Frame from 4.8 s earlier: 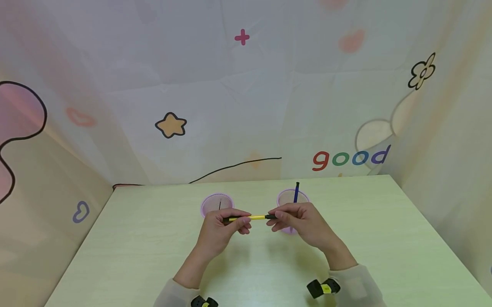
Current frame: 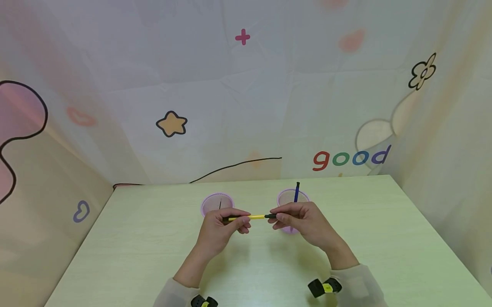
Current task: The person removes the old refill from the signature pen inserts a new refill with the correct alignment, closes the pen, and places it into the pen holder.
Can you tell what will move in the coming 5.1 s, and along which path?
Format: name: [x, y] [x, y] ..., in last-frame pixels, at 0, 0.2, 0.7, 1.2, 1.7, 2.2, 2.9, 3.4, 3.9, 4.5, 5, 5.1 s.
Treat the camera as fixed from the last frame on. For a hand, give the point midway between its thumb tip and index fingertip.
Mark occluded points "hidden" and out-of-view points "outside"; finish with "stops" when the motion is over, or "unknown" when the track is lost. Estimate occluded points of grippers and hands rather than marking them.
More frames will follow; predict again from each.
left hand: [252, 214] [252, 214] [252, 214] [252, 215] [252, 215] [254, 218] [258, 221] stops

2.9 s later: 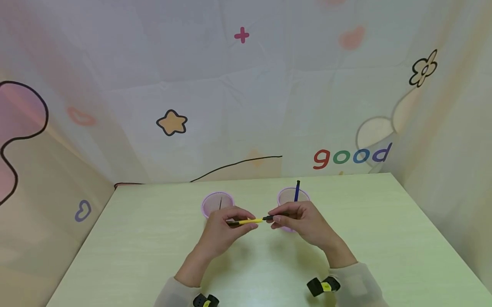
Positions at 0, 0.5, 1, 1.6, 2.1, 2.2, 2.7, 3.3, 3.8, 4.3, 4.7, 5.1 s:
yellow pen barrel with refill: [246, 222] [247, 220] [246, 220] [245, 220] [245, 219] [244, 219] [243, 220] stops

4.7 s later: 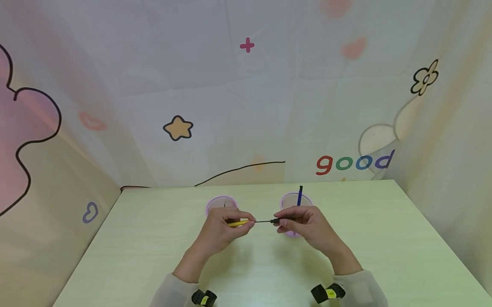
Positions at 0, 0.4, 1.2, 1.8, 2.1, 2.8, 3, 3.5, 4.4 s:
black pen grip section: [279, 221] [281, 222] [285, 222] [288, 222] [288, 223] [290, 223] stops

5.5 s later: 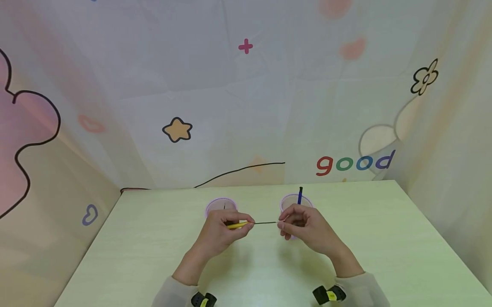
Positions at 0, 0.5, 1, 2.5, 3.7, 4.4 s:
black pen grip section: [296, 223] [297, 222] [296, 224] [283, 253] [279, 255] [277, 253]
right hand: [280, 220] [280, 220] [280, 222] [271, 243] [273, 247] [274, 246]

